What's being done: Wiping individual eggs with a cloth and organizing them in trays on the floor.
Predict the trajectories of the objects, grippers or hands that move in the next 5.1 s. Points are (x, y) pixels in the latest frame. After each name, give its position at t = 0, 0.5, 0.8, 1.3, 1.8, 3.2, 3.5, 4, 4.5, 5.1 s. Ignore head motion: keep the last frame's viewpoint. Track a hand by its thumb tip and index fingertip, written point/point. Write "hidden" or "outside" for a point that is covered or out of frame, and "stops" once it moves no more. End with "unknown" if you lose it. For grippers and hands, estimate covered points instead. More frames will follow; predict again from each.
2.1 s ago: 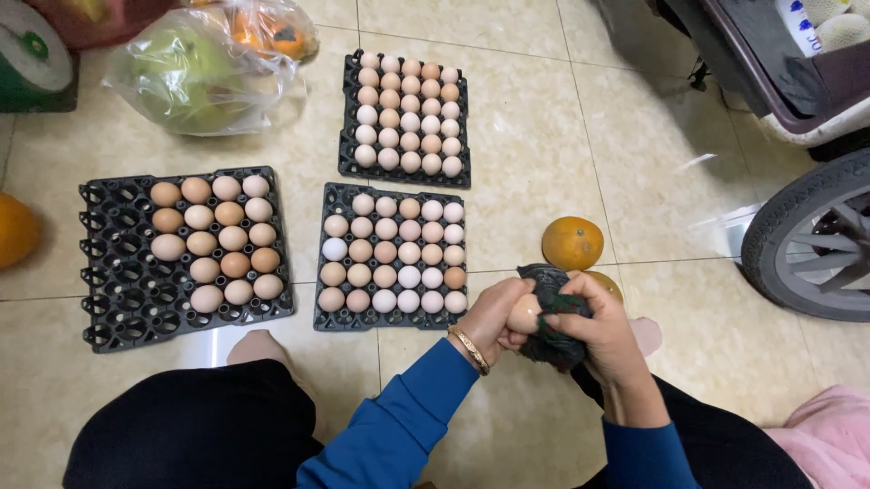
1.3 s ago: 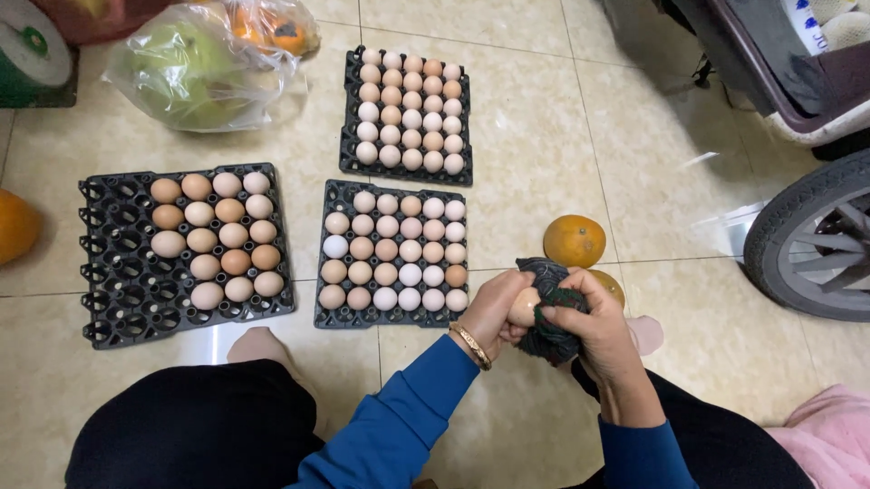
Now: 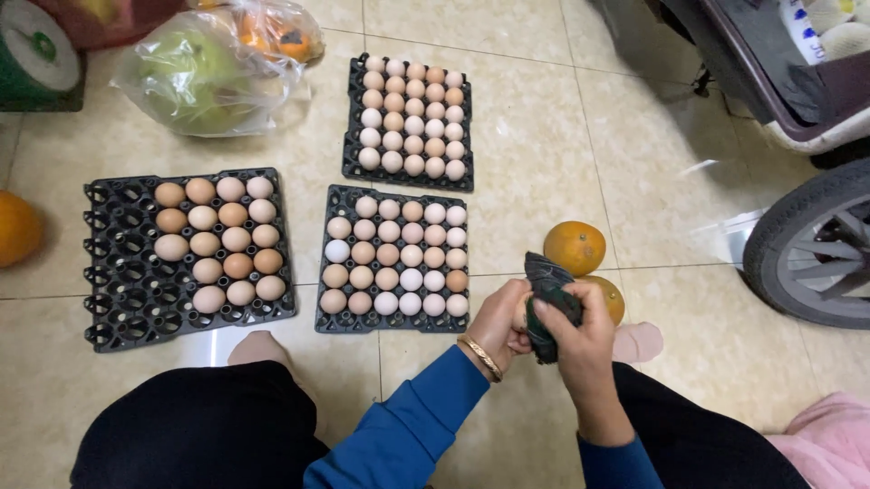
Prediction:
light brown egg: (522, 312) (532, 317) (519, 302) (530, 302) (517, 299) (515, 291) (519, 291) (513, 289) (517, 289) (517, 299)
dark green patterned cloth: (549, 304) (556, 299) (550, 301) (570, 289) (552, 289) (552, 286) (558, 289) (551, 288) (556, 287) (545, 292)
left hand: (533, 280)/(535, 300) (535, 281)/(534, 299) (520, 268)/(527, 291) (516, 263)/(534, 291) (506, 260)/(515, 285) (509, 262)/(521, 274) (511, 262)/(523, 274) (507, 260)/(519, 272) (510, 260)/(523, 271) (514, 265)/(521, 279)
right hand: (544, 302)/(563, 295) (549, 286)/(569, 279) (540, 311)/(571, 280) (570, 263)/(597, 252) (540, 310)/(535, 285) (539, 292)/(547, 287) (542, 291)/(550, 286) (542, 294)/(550, 289) (540, 293)/(549, 287) (550, 274)/(562, 270)

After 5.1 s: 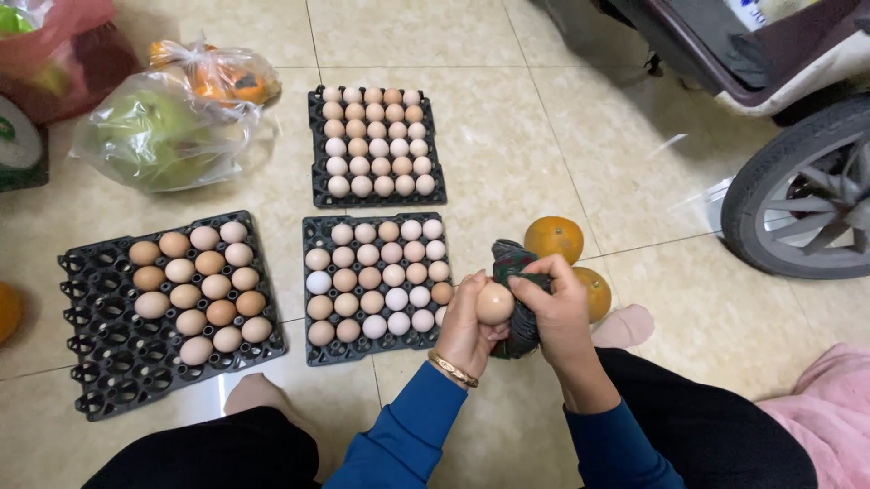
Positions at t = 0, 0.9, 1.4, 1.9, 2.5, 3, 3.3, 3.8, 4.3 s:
light brown egg: (493, 303) (496, 303) (478, 284) (482, 283) (496, 294) (508, 303) (512, 309) hidden hidden
dark green patterned cloth: (518, 292) (522, 281) (572, 285) (538, 362) (508, 300) (537, 295) (530, 292) (502, 281) (515, 269)
left hand: (485, 270)/(494, 283) (489, 263)/(507, 292) (458, 252)/(494, 275) (462, 255)/(495, 282) (505, 283)/(517, 302) (503, 275)/(525, 299) (502, 276)/(515, 303) (493, 279)/(515, 305) (485, 271)/(509, 294)
right hand: (519, 274)/(531, 268) (508, 299)/(528, 292) (616, 298)/(621, 253) (556, 334)/(550, 324) (508, 308)/(526, 286) (548, 314)/(563, 295) (533, 291)/(555, 275) (509, 311)/(519, 301) (517, 323)/(514, 306)

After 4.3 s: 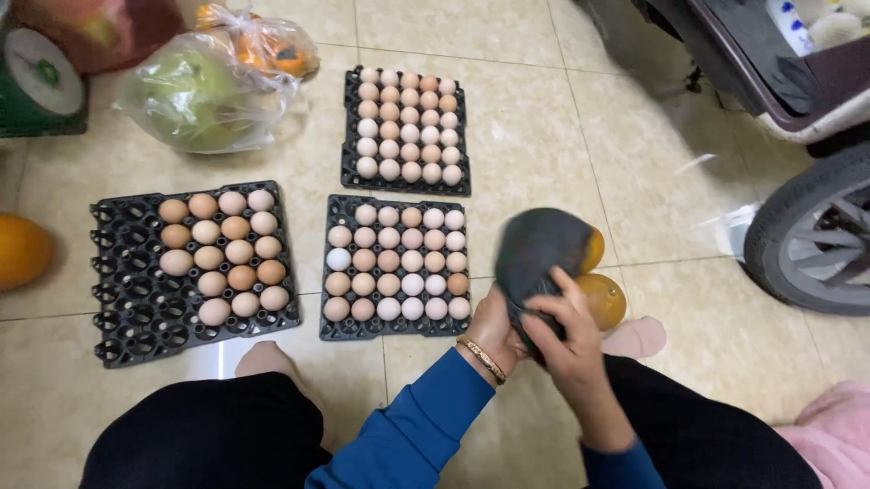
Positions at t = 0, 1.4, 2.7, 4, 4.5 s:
dark green patterned cloth: (538, 266) (545, 286) (519, 274) (554, 279) (570, 306)
left hand: (506, 266)/(528, 291) (525, 270)/(538, 300) (502, 254)/(533, 266) (500, 260)/(532, 279) (514, 266)/(531, 280)
right hand: (535, 320)/(534, 303) (553, 272)/(572, 266) (514, 309)/(530, 291) (548, 309)/(567, 295) (586, 292)/(604, 280)

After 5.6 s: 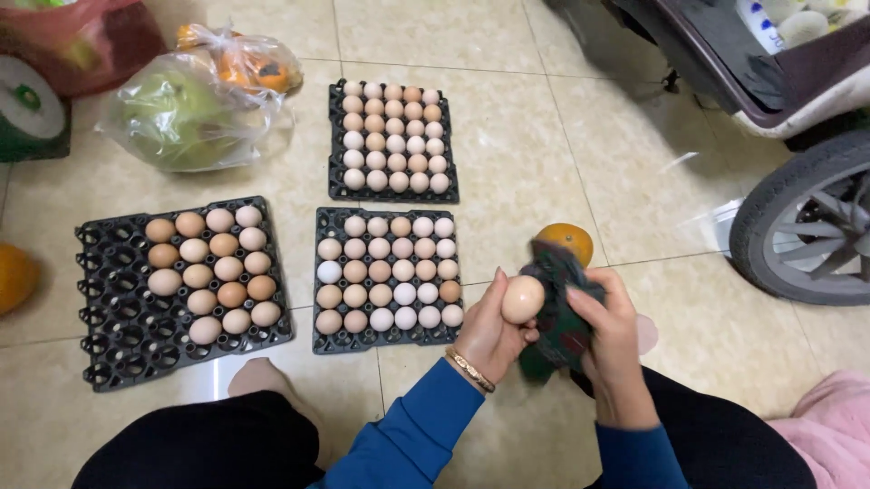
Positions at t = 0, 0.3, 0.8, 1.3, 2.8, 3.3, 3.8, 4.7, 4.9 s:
light brown egg: (522, 299) (518, 298) (522, 296) (512, 303) (520, 303) (509, 312) stops
dark green patterned cloth: (560, 307) (536, 287) (544, 293) (526, 278) (571, 299) (541, 317) (541, 318) (520, 300) (530, 311)
left hand: (501, 267)/(522, 282) (508, 270)/(521, 282) (508, 272)/(516, 288) (508, 269)/(517, 282) (514, 277)/(526, 286) (504, 285)/(516, 299) (507, 284)/(508, 293) (509, 273)/(508, 287) (507, 277)/(504, 290)
right hand: (559, 292)/(573, 278) (533, 284)/(548, 271) (535, 285)/(551, 268) (526, 302)/(540, 287) (586, 296)/(602, 285) (539, 299)/(558, 283) (538, 294)/(555, 280) (531, 310)/(549, 296) (536, 297)/(551, 284)

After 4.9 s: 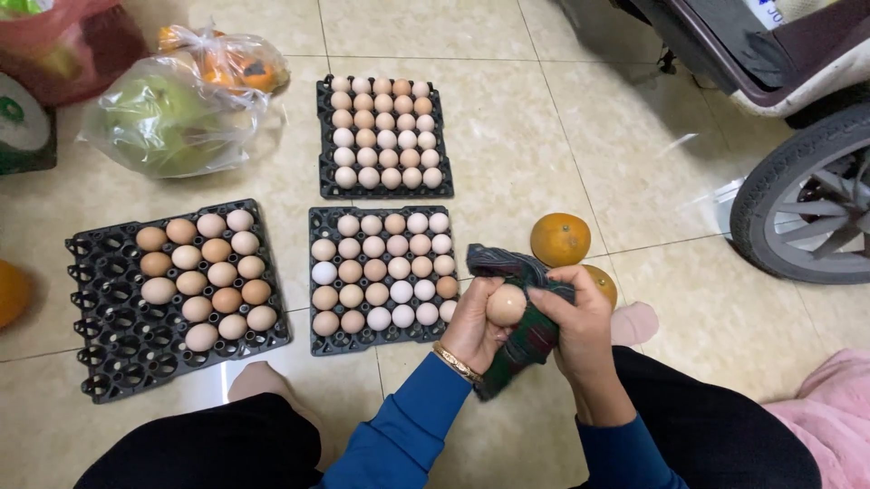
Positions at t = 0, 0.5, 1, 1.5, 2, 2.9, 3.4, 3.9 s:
light brown egg: (506, 304) (502, 302) (502, 307) (505, 309) (511, 290) (512, 286) (514, 295) (451, 255)
dark green patterned cloth: (527, 310) (519, 301) (513, 297) (508, 299) (561, 309) (559, 313) (533, 305) (672, 329)
left hand: (503, 275)/(500, 289) (501, 271)/(502, 275) (501, 265)/(501, 270) (497, 284)/(487, 278) (490, 265)/(519, 260) (491, 262)/(509, 276) (493, 266)/(511, 288) (437, 248)/(445, 242)
right hand: (533, 296)/(548, 282) (523, 304)/(539, 294) (518, 305)/(535, 295) (509, 301)/(525, 290) (578, 282)/(593, 281) (575, 283)/(594, 282) (533, 289)/(552, 279) (721, 307)/(732, 300)

